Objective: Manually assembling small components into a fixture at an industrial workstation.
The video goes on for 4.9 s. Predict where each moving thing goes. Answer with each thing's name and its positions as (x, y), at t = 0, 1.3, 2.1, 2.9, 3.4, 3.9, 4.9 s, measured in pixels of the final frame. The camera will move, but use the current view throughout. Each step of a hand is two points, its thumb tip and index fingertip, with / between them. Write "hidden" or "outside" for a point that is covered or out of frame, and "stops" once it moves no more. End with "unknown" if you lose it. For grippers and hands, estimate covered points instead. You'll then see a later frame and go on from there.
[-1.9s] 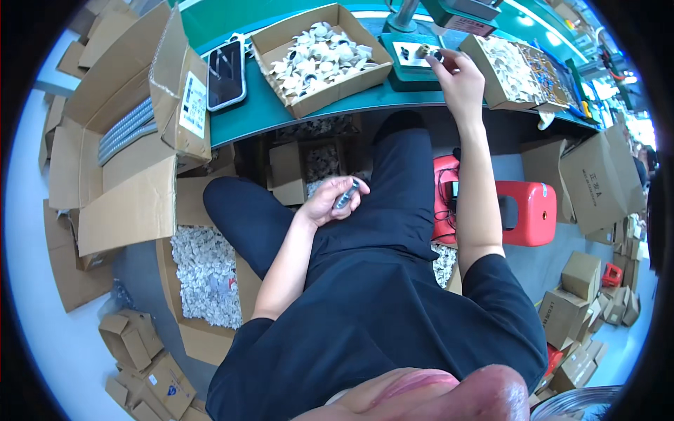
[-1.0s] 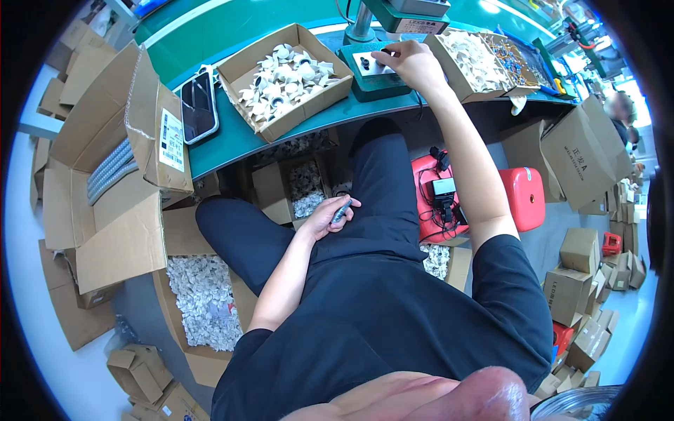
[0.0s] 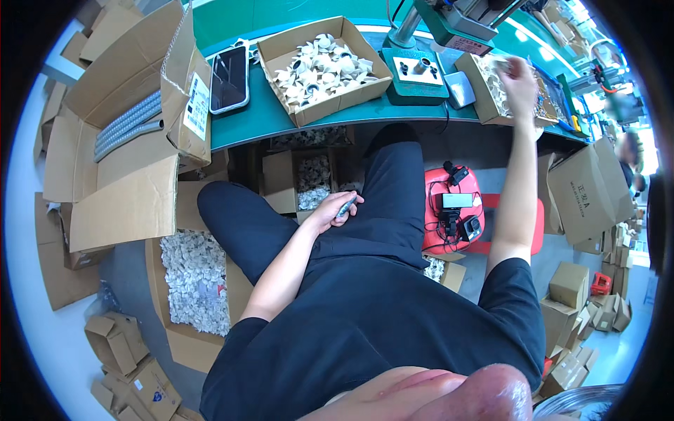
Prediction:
stack of small metal rings: (344, 208) (339, 198) (338, 193) (343, 214) (342, 205) (344, 201) (340, 198)
white star-shaped plastic part: (500, 66) (424, 60) (448, 57) hidden hidden hidden hidden
small metal ring: hidden hidden hidden (352, 199) hidden hidden (422, 64)
left hand: (350, 193)/(359, 202) (340, 182)/(351, 190) (334, 179)/(347, 185) (344, 198)/(357, 208) (343, 190)/(357, 197) (345, 187)/(358, 195) (342, 184)/(352, 191)
right hand: (492, 66)/(501, 59) (439, 71)/(436, 55) (434, 66)/(442, 53) (353, 200)/(348, 189) (422, 64)/(425, 52) (416, 68)/(413, 54) (499, 75)/(503, 74)

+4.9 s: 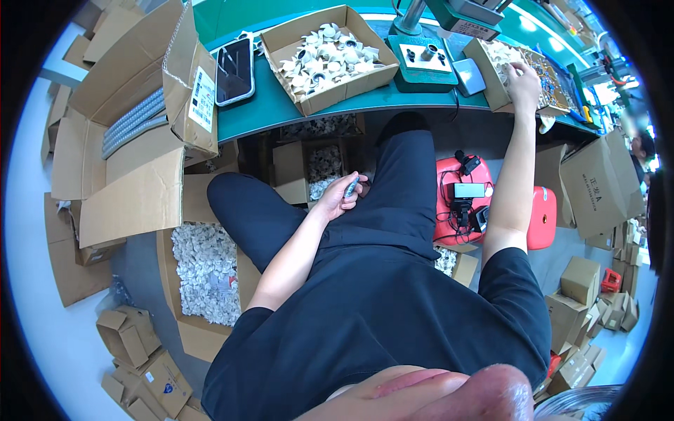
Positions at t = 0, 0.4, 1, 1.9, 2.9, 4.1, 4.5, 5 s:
stack of small metal rings: (352, 186) (351, 185) (348, 182) (348, 182) (342, 175) (360, 197) stops
white star-shaped plastic part: (512, 71) (523, 62) (436, 47) (451, 49) (362, 54) hidden hidden hidden
left hand: (353, 173)/(364, 179) (351, 172)/(363, 178) (348, 168)/(361, 172) (348, 167)/(360, 172) (338, 164)/(354, 170) (364, 186)/(377, 194) (366, 190)/(377, 199) (370, 191)/(380, 200)
right hand: (511, 64)/(515, 63) (524, 59)/(525, 56) (441, 52)/(439, 42) (466, 44)/(465, 39) (366, 52)/(364, 37) (430, 52)/(433, 45) (518, 71)/(522, 67) (514, 67)/(521, 69)

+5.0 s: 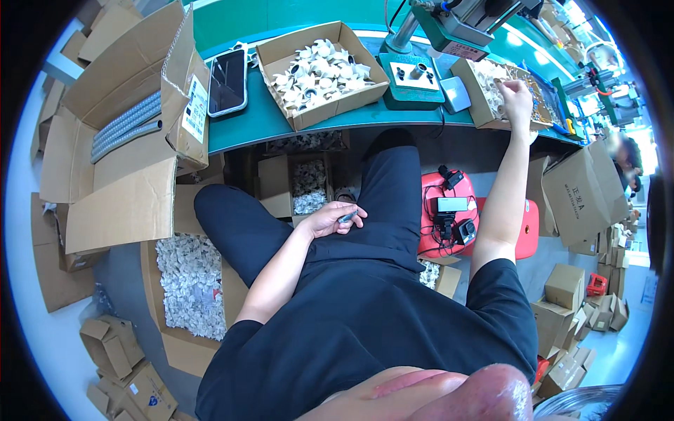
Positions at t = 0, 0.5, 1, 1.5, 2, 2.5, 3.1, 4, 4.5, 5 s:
stack of small metal rings: (347, 217) (346, 216) (345, 214) (348, 211) (345, 215) (339, 207) (339, 197) (352, 202) (338, 202) (344, 209)
white star-shaped plastic part: (498, 83) (430, 63) (425, 69) (426, 68) (452, 63) (433, 64) (379, 70) hidden hidden hidden
small metal ring: hidden hidden hidden hidden hidden hidden hidden (433, 73) (426, 71) (419, 70)
left hand: (354, 206)/(365, 215) (353, 206)/(363, 214) (352, 203)/(363, 211) (355, 200)/(365, 208) (351, 205)/(361, 212) (343, 196)/(354, 202) (341, 192)/(349, 189) (347, 197)/(363, 186) (335, 195)/(348, 189) (347, 203)/(356, 197)
right hand: (498, 84)/(505, 86) (431, 74)/(439, 66) (427, 77)/(427, 65) (430, 80)/(426, 65) (462, 65)/(458, 56) (440, 60)/(435, 58) (378, 78)/(388, 56) (420, 77)/(425, 69) (413, 72)/(419, 54) (462, 69)/(468, 53)

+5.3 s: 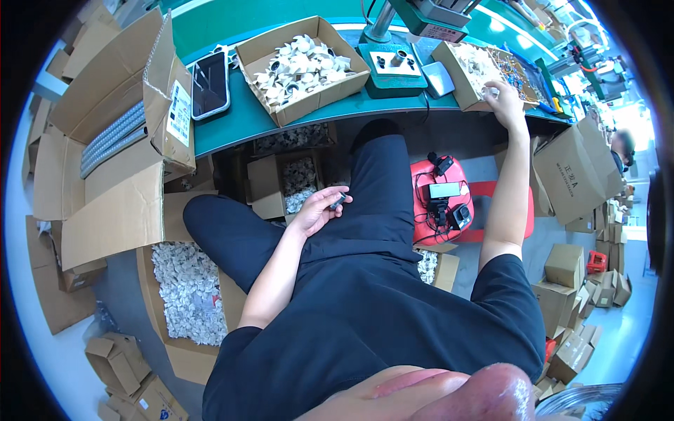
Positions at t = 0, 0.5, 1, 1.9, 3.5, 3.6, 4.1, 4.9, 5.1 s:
stack of small metal rings: (337, 201) (340, 202) (340, 200) (342, 198) (332, 188) (333, 188) (334, 185) (331, 190) (335, 199)
white star-shaped plastic part: (491, 92) (498, 76) (421, 44) (403, 56) hidden hidden hidden hidden hidden
small metal ring: hidden hidden hidden hidden hidden hidden hidden (338, 183) (352, 199)
left hand: (338, 195)/(348, 189) (339, 194)/(347, 189) (340, 194)/(348, 189) (342, 191)/(349, 187) (322, 189)/(327, 184) (323, 188)/(328, 184) (323, 185)/(330, 182) (323, 187)/(330, 184) (329, 191)/(337, 188)
right hand: (488, 91)/(491, 83) (493, 75)/(499, 71) (420, 52)/(424, 41) (410, 63)/(405, 52) (333, 195)/(327, 181) (334, 196)/(328, 182) (329, 193)/(331, 185) (331, 181)/(332, 182) (345, 183)/(337, 191)

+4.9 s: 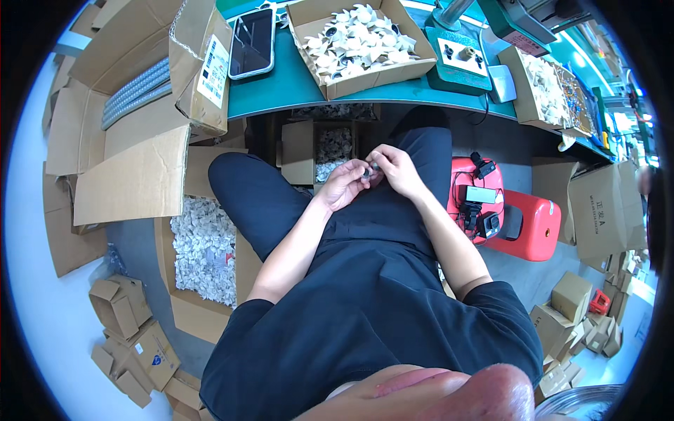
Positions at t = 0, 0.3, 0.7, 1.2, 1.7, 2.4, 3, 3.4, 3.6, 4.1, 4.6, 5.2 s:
small metal ring: (375, 165) (387, 185) (401, 143) (459, 86) (474, 51) (469, 52) (469, 52) (469, 52) (469, 52) (469, 52) (469, 52) hidden
white star-shaped plastic part: hidden hidden hidden hidden hidden hidden (543, 84) (514, 56) (481, 46) (475, 51) (483, 55) (477, 47)
right hand: (369, 163)/(370, 164) (384, 168)/(373, 175) (410, 141)/(393, 131) (470, 90)/(464, 77) (479, 57)/(478, 48) (520, 54)/(523, 52) (543, 81)/(544, 76) (528, 56)/(521, 47) (492, 45)/(481, 37) (483, 43)/(476, 44) (499, 43)/(489, 45) (476, 53)/(477, 43)

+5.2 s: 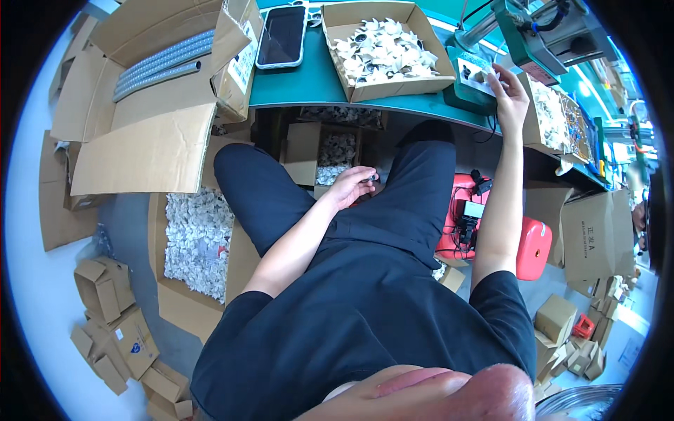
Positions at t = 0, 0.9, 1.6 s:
white star-shaped plastic part: (491, 73) (504, 71) hidden
right hand: (489, 79)/(491, 69) (501, 74)/(501, 69) (410, 140)/(400, 134)

